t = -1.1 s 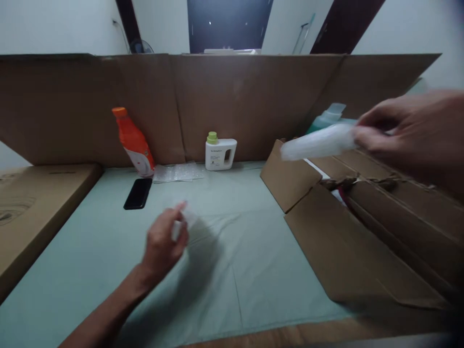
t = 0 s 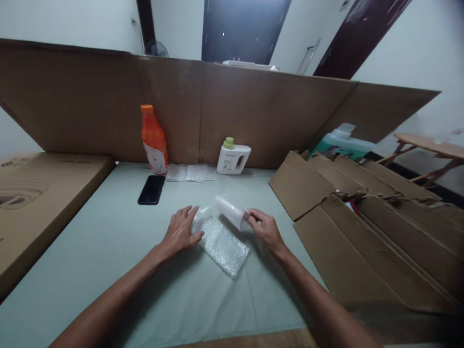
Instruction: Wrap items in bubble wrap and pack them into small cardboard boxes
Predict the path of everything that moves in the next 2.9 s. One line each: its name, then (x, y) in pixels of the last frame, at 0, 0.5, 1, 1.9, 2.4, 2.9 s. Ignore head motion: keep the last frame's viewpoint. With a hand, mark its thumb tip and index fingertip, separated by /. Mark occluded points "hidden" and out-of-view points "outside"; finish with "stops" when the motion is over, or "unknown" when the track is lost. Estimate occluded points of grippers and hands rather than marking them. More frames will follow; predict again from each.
bubble wrap sheet: (223, 246) (226, 251) (215, 219) (198, 171) stops
curled bubble wrap piece: (232, 213) (225, 235) (223, 208) (220, 168) stops
curled bubble wrap piece: hidden hidden hidden (427, 200) (221, 168) (219, 181)
left hand: (199, 232)/(198, 208) (206, 238)/(220, 226) unknown
right hand: (245, 216)/(237, 218) (271, 278)/(258, 260) outside outside (386, 180)/(377, 181) (346, 189)/(347, 186)

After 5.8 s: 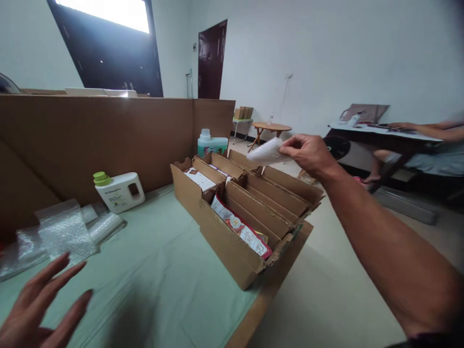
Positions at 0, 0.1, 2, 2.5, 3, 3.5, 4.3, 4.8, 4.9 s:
curled bubble wrap piece: (265, 150) (221, 177) (151, 271) (152, 271) (140, 267) (27, 240) (38, 239) (32, 242) (32, 242)
long bubble wrap strip: hidden hidden hidden hidden (117, 191) (57, 226) (76, 234) stops
right hand: (274, 153)/(273, 153) (241, 172)/(240, 172) unknown

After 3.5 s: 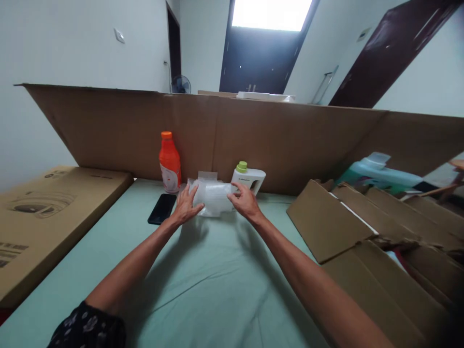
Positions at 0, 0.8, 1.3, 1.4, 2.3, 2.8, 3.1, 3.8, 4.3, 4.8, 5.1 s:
small cardboard box with red and white pouch: (377, 295) (377, 295) (377, 295) (377, 295) (238, 314) (208, 244) (208, 246) (202, 241) (208, 240) (215, 220) (215, 220)
long bubble wrap strip: (219, 196) (216, 205) (215, 203) (215, 203) (215, 203) (215, 203) (215, 203) (286, 237) (290, 258) (277, 265) (260, 276)
left hand: (200, 203)/(195, 186) (199, 212)/(198, 198) (177, 265)/(182, 244) (183, 273)/(188, 252) (188, 342)/(183, 296) (180, 267)/(177, 255) (178, 269)/(176, 270) (177, 268)/(171, 265) (181, 263)/(177, 250) (180, 253)/(166, 228) (187, 296)/(183, 262)
right hand: (231, 196)/(229, 185) (224, 221)/(224, 211) outside/(410, 347) outside outside/(328, 331) (239, 279)/(237, 249) (248, 222)/(242, 219) (301, 277)/(291, 276) (234, 269)/(232, 246) (266, 264)/(267, 245) (247, 314)/(242, 295)

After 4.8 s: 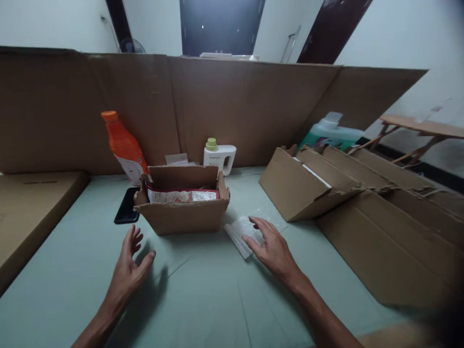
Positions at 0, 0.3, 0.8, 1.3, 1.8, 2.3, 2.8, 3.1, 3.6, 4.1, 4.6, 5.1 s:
long bubble wrap strip: (250, 230) (237, 244) (221, 269) (211, 289) (211, 289) (221, 284) (201, 336) (194, 328) (193, 304) (191, 305) (193, 303) (192, 298)
left hand: (155, 245)/(136, 223) (167, 284)/(158, 253) (191, 300)/(195, 270) (150, 249)/(140, 224) (165, 255)/(166, 231) (202, 296)/(212, 287) outside outside (190, 337)/(200, 314) (180, 338)/(187, 300) (179, 343)/(187, 317) (178, 339)/(187, 312)
right hand: (241, 232)/(242, 214) (229, 279)/(224, 264) (222, 293)/(218, 279) (225, 253)/(224, 235) (244, 260)/(236, 254) unknown

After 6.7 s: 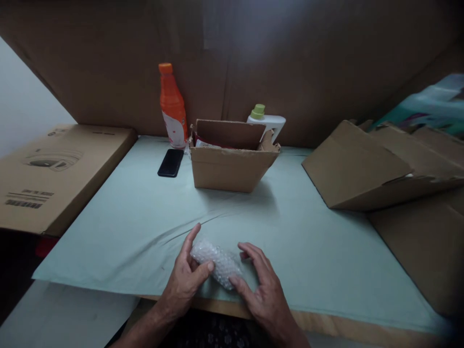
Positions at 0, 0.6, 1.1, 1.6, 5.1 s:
small cardboard box with red and white pouch: (232, 159) (232, 159) (235, 160) (228, 150) hidden
long bubble wrap strip: (216, 264) (251, 255) (262, 149) (234, 154) hidden
left hand: (216, 260)/(200, 227) (210, 165)/(216, 141) (210, 172)/(219, 169) (201, 159)/(205, 142) unknown
right hand: (233, 272)/(235, 248) (259, 257)/(253, 252) (277, 151)/(271, 145) (247, 147)/(246, 147) (150, 201)/(143, 198)

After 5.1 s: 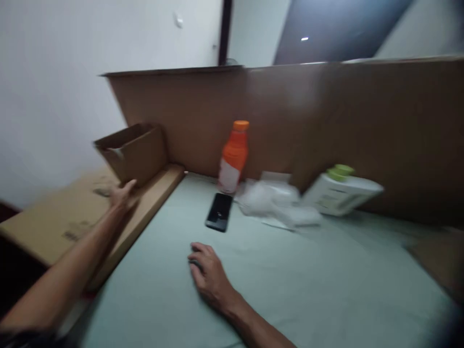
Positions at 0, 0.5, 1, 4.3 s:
right hand: (190, 266)/(182, 260) (237, 329)/(236, 320) outside unknown

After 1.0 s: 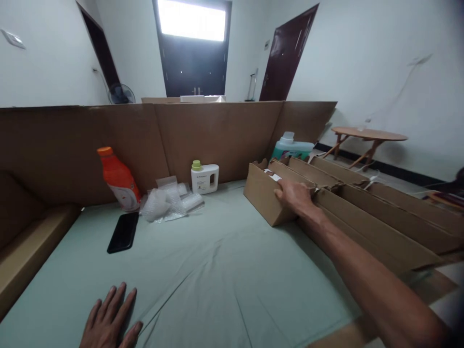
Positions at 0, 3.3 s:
left hand: (133, 322)/(134, 292) (156, 213)/(149, 198)

